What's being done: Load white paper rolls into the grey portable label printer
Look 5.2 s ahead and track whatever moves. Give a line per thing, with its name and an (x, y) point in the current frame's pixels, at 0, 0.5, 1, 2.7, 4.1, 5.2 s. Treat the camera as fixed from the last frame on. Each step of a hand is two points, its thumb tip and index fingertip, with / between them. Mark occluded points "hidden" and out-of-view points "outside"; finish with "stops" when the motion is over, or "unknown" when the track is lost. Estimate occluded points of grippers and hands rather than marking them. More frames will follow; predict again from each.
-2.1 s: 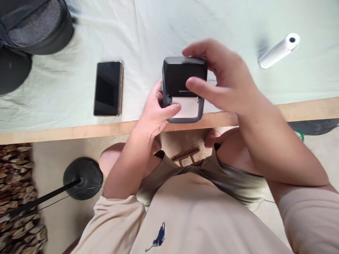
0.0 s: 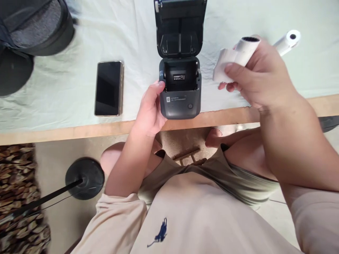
white paper roll with wide black core: (238, 58) (229, 69) stops
white paper roll with narrow core: (285, 44) (284, 37) (284, 34) (191, 84) (192, 81) (297, 38)
left hand: (161, 80)/(172, 81) (166, 79)/(174, 82) (166, 79)/(174, 81) (189, 100)/(177, 79) (162, 75)/(174, 76) (168, 80)/(175, 78)
right hand: (215, 73)/(232, 57) (251, 61)/(263, 27) (266, 53)/(300, 2) (218, 42)/(201, 22) (209, 62)/(221, 68) (254, 58)/(277, 42)

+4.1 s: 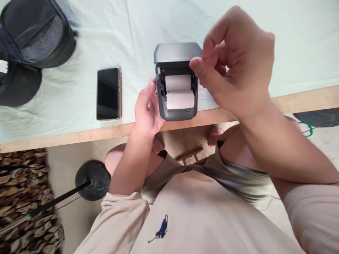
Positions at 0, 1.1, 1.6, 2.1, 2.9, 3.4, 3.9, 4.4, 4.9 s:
white paper roll with wide black core: (223, 67) (223, 67) (223, 67) (222, 51) (172, 85) (180, 88) (180, 105) (177, 105) (177, 83)
white paper roll with narrow core: (179, 83) (283, 33) (271, 43) (259, 53) stops
left hand: (155, 78)/(167, 79) (162, 82)/(168, 80) (163, 83)/(171, 79) (166, 85)/(170, 81) (165, 83)/(168, 81) (182, 103)/(171, 78) (157, 81)/(165, 77) (158, 82)/(163, 73) (161, 85)/(169, 79)
right hand: (194, 64)/(206, 69) (246, 55)/(268, 37) (219, 73)/(233, 40) (211, 67)/(229, 21) (171, 97)/(173, 103) unknown

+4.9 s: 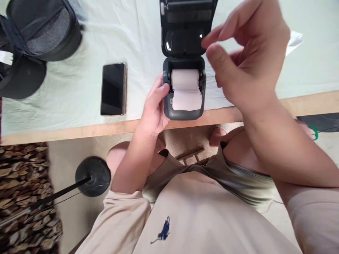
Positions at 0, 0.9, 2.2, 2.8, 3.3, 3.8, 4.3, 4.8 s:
white paper roll with wide black core: (185, 79) (239, 55) hidden (245, 63) stops
white paper roll with narrow core: (293, 42) (293, 42) (195, 73) (181, 81) (188, 95) (187, 103) (184, 100) (189, 78)
left hand: (169, 81)/(177, 75) (167, 79)/(175, 74) (175, 80)/(174, 69) (181, 80)/(174, 76) (189, 96)/(176, 75) (164, 76)/(169, 77) (159, 77)/(166, 74) (177, 84)/(176, 68)
right hand: (209, 51)/(214, 60) (222, 76)/(235, 55) (201, 82)/(185, 64) (182, 98)/(186, 102) (207, 29)/outside (185, 89)/(180, 61) (192, 93)/(180, 57) (201, 76)/(191, 70)

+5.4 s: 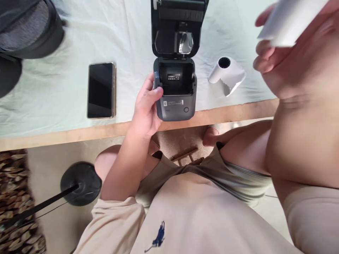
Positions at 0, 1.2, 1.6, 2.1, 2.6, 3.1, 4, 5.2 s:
white paper roll with wide black core: (221, 70) (222, 46) (181, 75) (173, 83) (178, 83) (179, 105) (177, 81) (225, 60)
white paper roll with narrow core: (291, 20) hidden (259, 53) stops
left hand: (164, 86)/(166, 74) (170, 85)/(164, 72) (168, 86)/(167, 73) (161, 78)/(166, 74) (181, 98)/(168, 77) (155, 81)/(161, 77) (142, 74)/(163, 70) (157, 84)/(162, 83)
right hand: outside (211, 66)/outside (194, 82)/(166, 63) (173, 87)/(174, 92) (203, 40)/(200, 1) (175, 91)/(175, 56) (206, 35)/(225, 49) (211, 77)/(223, 59)

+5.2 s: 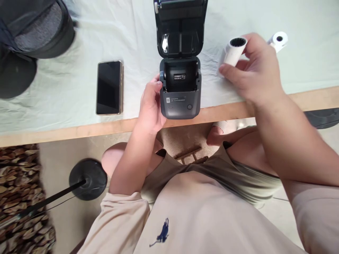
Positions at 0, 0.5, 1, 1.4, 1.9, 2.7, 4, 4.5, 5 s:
grey portable label printer: (181, 87) (181, 87) (184, 87) (182, 88) (184, 87) (184, 88) (189, 95) (188, 91) (186, 91)
white paper roll with wide black core: (232, 55) (230, 63) stops
white paper roll with narrow core: (277, 42) (268, 47) (196, 60) (176, 81) (187, 83) (185, 106) (192, 93) (300, 25) (271, 53)
left hand: (163, 80)/(168, 78) (165, 79)/(169, 73) (172, 80)/(173, 70) (169, 75)/(173, 75) (187, 100)/(151, 55) (163, 84)/(164, 62) (181, 87)/(180, 67) (170, 81)/(178, 67) (172, 80)/(176, 68)
right hand: (217, 74)/(230, 54) (254, 62)/(270, 34) (203, 79)/(185, 54) (177, 95)/(181, 100) (212, 39)/outside (183, 88)/(181, 57) (199, 99)/(185, 83) (265, 47)/(292, 22) (227, 76)/(240, 40)

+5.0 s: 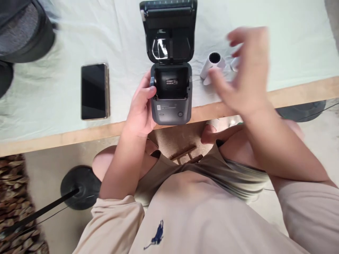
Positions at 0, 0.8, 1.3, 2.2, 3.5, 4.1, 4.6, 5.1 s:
grey portable label printer: (172, 93) (171, 93) (174, 94) (171, 92) (162, 87) (164, 86) (165, 86) (170, 90)
white paper roll with wide black core: (211, 66) (171, 88) (176, 91) (174, 106) (197, 85) (211, 78) (211, 78) hidden
white paper roll with narrow core: (235, 64) (235, 64) (235, 64) (235, 64) (235, 64) (235, 64) (264, 25) (173, 79)
left hand: (156, 84)/(160, 71) (159, 84)/(159, 69) (174, 105)/(164, 68) (152, 85)/(155, 78) (145, 77)/(151, 77) (147, 77)/(155, 74) (148, 77)/(155, 75) (159, 82)/(157, 69)
right hand: (211, 77)/(219, 44) (171, 95)/(171, 99) unknown

